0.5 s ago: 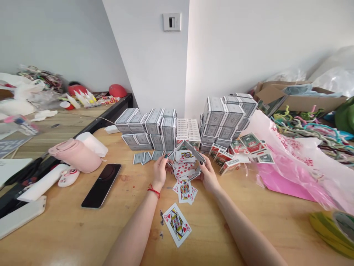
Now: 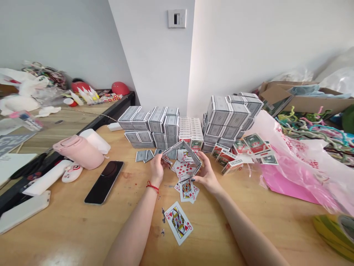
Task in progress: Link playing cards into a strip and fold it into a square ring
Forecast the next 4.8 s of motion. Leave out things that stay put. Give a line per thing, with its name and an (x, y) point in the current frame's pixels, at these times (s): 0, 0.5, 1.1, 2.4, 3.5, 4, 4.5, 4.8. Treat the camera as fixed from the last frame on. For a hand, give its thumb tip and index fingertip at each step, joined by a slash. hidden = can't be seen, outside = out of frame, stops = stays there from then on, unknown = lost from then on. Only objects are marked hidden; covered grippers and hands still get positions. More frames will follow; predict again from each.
linked playing card strip: (185, 146) (186, 146) (190, 148) (193, 151) stops
left hand: (161, 154)/(166, 158) (162, 154)/(168, 158) (164, 155)/(170, 162) (166, 156)/(171, 164) (168, 156)/(171, 167) stops
right hand: (194, 179)/(200, 153) (189, 176)/(193, 168) (195, 169)/(201, 167) (181, 182)/(179, 172) (189, 175)/(191, 179) (189, 181)/(193, 189) stops

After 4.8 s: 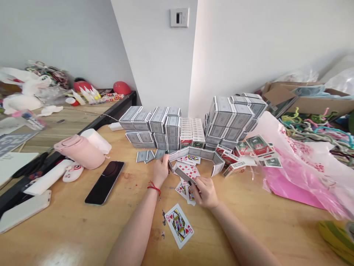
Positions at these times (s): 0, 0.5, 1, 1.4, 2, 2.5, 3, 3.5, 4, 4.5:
left hand: (166, 156)/(169, 167) (165, 155)/(168, 168) (166, 156)/(170, 168) (167, 157)/(172, 169) (166, 156)/(170, 168) (169, 156)/(171, 169) (170, 157)/(173, 170) (171, 158)/(173, 171) (173, 159)/(175, 172) (172, 157)/(174, 170)
right hand: (192, 184)/(194, 192) (190, 182)/(190, 187) (187, 185)/(186, 188) (187, 185)/(181, 179) (184, 180)/(180, 174) (189, 182)/(181, 172) (190, 180)/(181, 172) (187, 179)/(179, 172) (187, 177)/(180, 173) (188, 178)/(184, 174)

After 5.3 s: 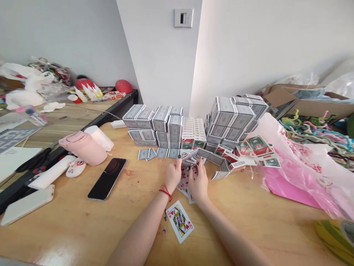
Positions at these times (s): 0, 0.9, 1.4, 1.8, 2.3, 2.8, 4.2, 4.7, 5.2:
linked playing card strip: (202, 153) (205, 153) (204, 154) (203, 155) (203, 155) (204, 158) (204, 159) (204, 159) (209, 162)
folded playing card: (174, 153) (174, 153) (174, 153) (174, 153) (174, 153) (174, 153) (175, 153) (170, 150) (189, 166)
left hand: (180, 159)/(182, 172) (182, 161)/(186, 173) (180, 161)/(184, 173) (170, 157)/(180, 166) (175, 160)/(173, 150) (177, 159)/(175, 151) (178, 160)/(176, 153) (170, 156)/(168, 149) (182, 167)/(183, 163)
right hand: (193, 170)/(199, 157) (192, 176)/(186, 167) (190, 173)/(189, 177) (189, 174)/(188, 175) (188, 175)/(187, 174) (182, 183)/(184, 177) (193, 170)/(187, 177) (194, 169)/(190, 174) (192, 171)/(193, 167)

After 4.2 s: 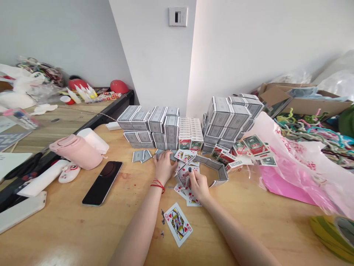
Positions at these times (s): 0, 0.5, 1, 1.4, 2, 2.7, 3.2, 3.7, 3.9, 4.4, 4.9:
linked playing card strip: (201, 160) (202, 160) (207, 163) (207, 163) (206, 156) (197, 154) (195, 159) (195, 164) (195, 166) (195, 164) (195, 163)
folded playing card: (172, 154) (167, 152) (186, 168) (188, 163) (194, 158) (193, 164) (194, 173) (197, 189) (194, 186) (190, 192) (191, 200)
left hand: (176, 161)/(174, 154) (167, 158)/(165, 151) (180, 169)/(181, 165) (188, 176)/(185, 158) (178, 174)/(184, 170) (170, 161)/(175, 163) (183, 200)/(179, 188) (179, 194)/(178, 193) (180, 193)/(180, 192) (179, 190)/(181, 190) (179, 189)/(182, 187)
right hand: (190, 171)/(185, 178) (192, 171)/(188, 175) (190, 172)/(191, 168) (195, 167)/(195, 167) (200, 166)/(203, 162) (197, 166)/(199, 163) (198, 179)/(198, 177) (200, 188)/(203, 190) (198, 192)/(204, 200) (196, 193)/(198, 188) (193, 202)/(190, 204)

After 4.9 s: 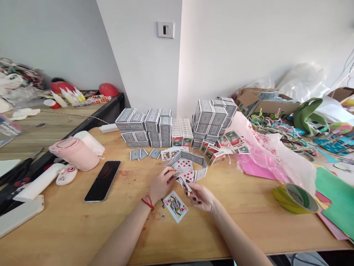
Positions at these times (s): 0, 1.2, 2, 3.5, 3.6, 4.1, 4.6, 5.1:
folded playing card: (185, 184) (184, 174) (185, 175) (185, 175) (185, 176) (186, 176) (185, 178) (188, 179)
left hand: (175, 178)/(177, 176) (170, 174)/(172, 175) (169, 173)/(172, 174) (171, 173)/(174, 174) (171, 173)/(174, 174) (173, 175)/(176, 177) (176, 179)/(179, 175) (178, 181)/(176, 169)
right hand: (187, 186)/(185, 188) (188, 177)/(188, 174) (187, 178)/(186, 176) (189, 177)/(187, 176) (189, 177)/(186, 176) (190, 176)/(186, 176) (191, 175)/(186, 176) (193, 174)/(189, 177)

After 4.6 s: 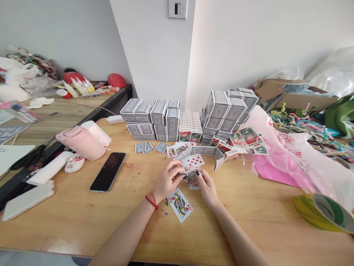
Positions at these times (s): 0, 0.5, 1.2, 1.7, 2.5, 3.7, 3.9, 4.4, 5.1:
left hand: (182, 176)/(185, 172) (183, 178)/(182, 166) (184, 177)/(179, 170) (185, 179)/(180, 171) (186, 178)/(180, 172) (184, 173)/(180, 175) (183, 173)/(179, 173) (184, 179)/(181, 162) (183, 178)/(182, 176)
right hand: (198, 173)/(193, 174) (201, 173)/(196, 176) (197, 174)/(194, 176) (196, 174)/(192, 175) (194, 174)/(191, 178) (195, 172)/(192, 174) (194, 173)/(190, 175) (191, 180)/(185, 176) (196, 179)/(189, 168)

